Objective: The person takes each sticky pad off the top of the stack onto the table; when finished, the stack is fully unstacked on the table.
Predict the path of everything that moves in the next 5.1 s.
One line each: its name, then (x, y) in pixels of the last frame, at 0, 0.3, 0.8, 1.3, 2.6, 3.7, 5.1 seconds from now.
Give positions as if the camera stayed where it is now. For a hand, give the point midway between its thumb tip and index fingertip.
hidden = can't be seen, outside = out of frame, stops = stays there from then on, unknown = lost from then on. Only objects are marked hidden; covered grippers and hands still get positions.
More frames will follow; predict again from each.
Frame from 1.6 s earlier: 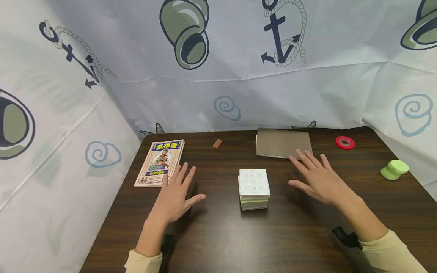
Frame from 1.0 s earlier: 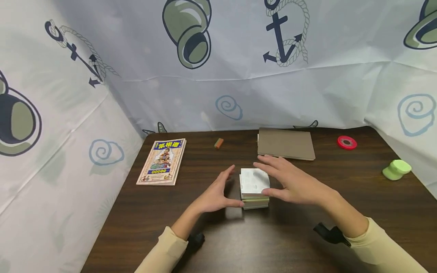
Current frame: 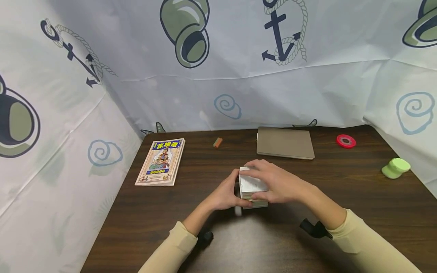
pale green patterned sticky pad: (253, 181) (262, 173) (320, 159) (332, 171) stops
blue sticky pad: hidden (254, 182) (254, 182) (254, 182) (254, 184) (290, 174) (362, 190)
right hand: (240, 185) (249, 178) (305, 160) (317, 171) (242, 187) (276, 177) (340, 182)

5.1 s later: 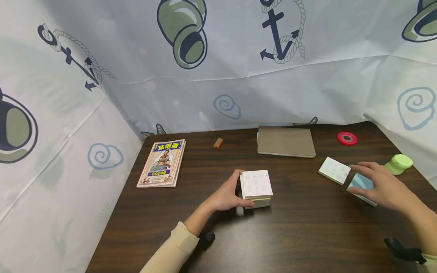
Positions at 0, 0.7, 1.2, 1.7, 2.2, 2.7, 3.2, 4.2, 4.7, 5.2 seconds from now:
pale pink patterned sticky pad: (257, 184) (257, 184) (254, 186) (257, 185) (292, 165) (297, 170) stops
right hand: (342, 180) (258, 182) (241, 188) (245, 187) (277, 167) (283, 170) (284, 171) (242, 189) (240, 192) (248, 185)

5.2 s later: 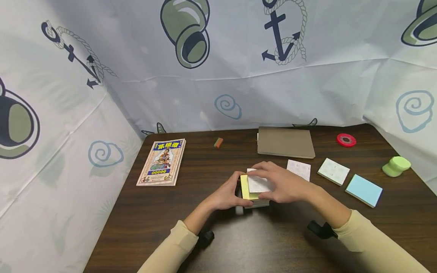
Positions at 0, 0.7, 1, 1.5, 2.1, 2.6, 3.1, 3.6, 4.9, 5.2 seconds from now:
cream patterned sticky pad: (260, 181) (320, 194) (321, 194) (320, 194) (325, 192) stops
yellow sticky pad: (247, 189) (247, 189) (247, 189) (247, 189) (247, 189) (253, 189) (255, 189) (303, 191) (355, 212) (359, 213)
right hand: (248, 185) (305, 193) (306, 194) (307, 193) (265, 193) (241, 191) (244, 191) (289, 192) (340, 211) (317, 206)

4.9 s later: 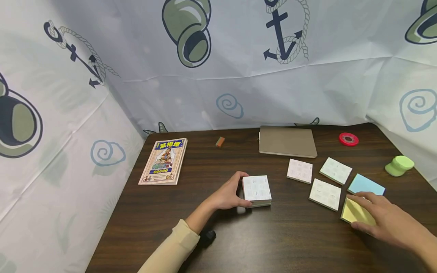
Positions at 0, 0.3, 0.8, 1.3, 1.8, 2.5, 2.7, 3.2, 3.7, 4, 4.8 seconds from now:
pale blue patterned sticky pad: (257, 188) (257, 188) (257, 188) (255, 190) (270, 186) (291, 194) stops
right hand: (342, 211) (319, 206) (259, 194) (243, 191) (257, 187) (279, 195) (278, 194) (275, 186) (247, 191) (244, 192) (251, 190)

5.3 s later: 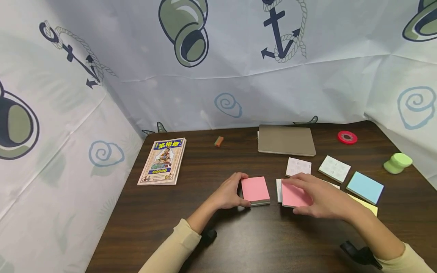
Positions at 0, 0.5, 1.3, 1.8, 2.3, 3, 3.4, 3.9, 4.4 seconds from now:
pink sticky pad: (296, 194) (319, 222) (318, 221) (314, 223) stops
pink sticky pad: (255, 189) (255, 189) (255, 189) (255, 189) (254, 191) (257, 191) (279, 195) (334, 216) (361, 241)
right hand: (282, 196) (302, 223) (301, 218) (263, 197) (244, 194) (245, 192) (267, 197) (316, 219) (342, 243)

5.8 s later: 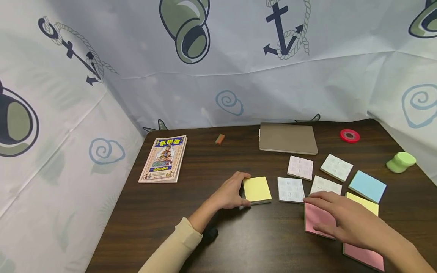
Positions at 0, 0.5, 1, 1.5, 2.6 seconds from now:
yellow sticky pad: (257, 190) (257, 190) (255, 194) (257, 193) (283, 230)
right hand: (303, 212) (254, 196) (244, 193) (246, 192) (270, 230)

